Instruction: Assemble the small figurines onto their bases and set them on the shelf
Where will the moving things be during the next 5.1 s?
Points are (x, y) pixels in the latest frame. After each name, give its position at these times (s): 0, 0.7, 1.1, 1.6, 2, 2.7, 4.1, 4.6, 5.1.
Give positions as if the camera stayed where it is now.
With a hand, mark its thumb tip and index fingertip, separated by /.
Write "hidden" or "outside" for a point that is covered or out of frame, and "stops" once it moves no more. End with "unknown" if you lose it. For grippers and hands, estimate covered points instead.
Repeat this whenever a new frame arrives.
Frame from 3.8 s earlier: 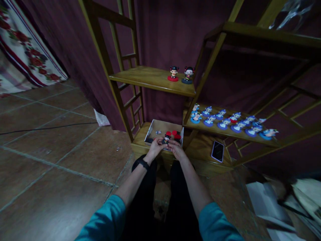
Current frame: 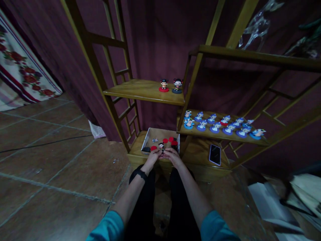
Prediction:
small black-haired figurine with dark base: (161, 147) (165, 152) (164, 154) (158, 150) (162, 149) (162, 148) (161, 147) stops
left hand: (164, 150)/(163, 151) (166, 155)/(165, 156) (166, 159)/(165, 158) (161, 155)/(159, 154) (163, 155)/(161, 152) (165, 153)/(161, 151) stops
right hand: (164, 151)/(165, 150) (166, 157)/(166, 155) (165, 163)/(165, 158) (160, 159)/(160, 153) (162, 157)/(161, 150) (165, 154)/(164, 151) (163, 150)/(163, 148) stops

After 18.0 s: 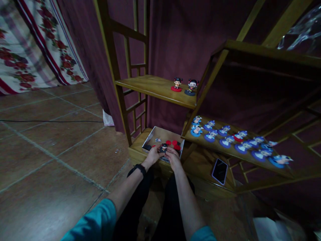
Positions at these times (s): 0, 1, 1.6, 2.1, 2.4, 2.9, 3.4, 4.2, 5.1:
left hand: (166, 155)/(165, 148) (164, 153)/(163, 150) (164, 157)/(162, 151) (165, 160)/(163, 154) (166, 161)/(166, 154) (168, 160)/(167, 153) (167, 158)/(165, 152) (166, 159)/(167, 151) (167, 160)/(168, 153)
right hand: (166, 152)/(167, 148) (165, 151)/(164, 148) (165, 156)/(165, 151) (166, 159)/(166, 154) (168, 159)/(168, 154) stops

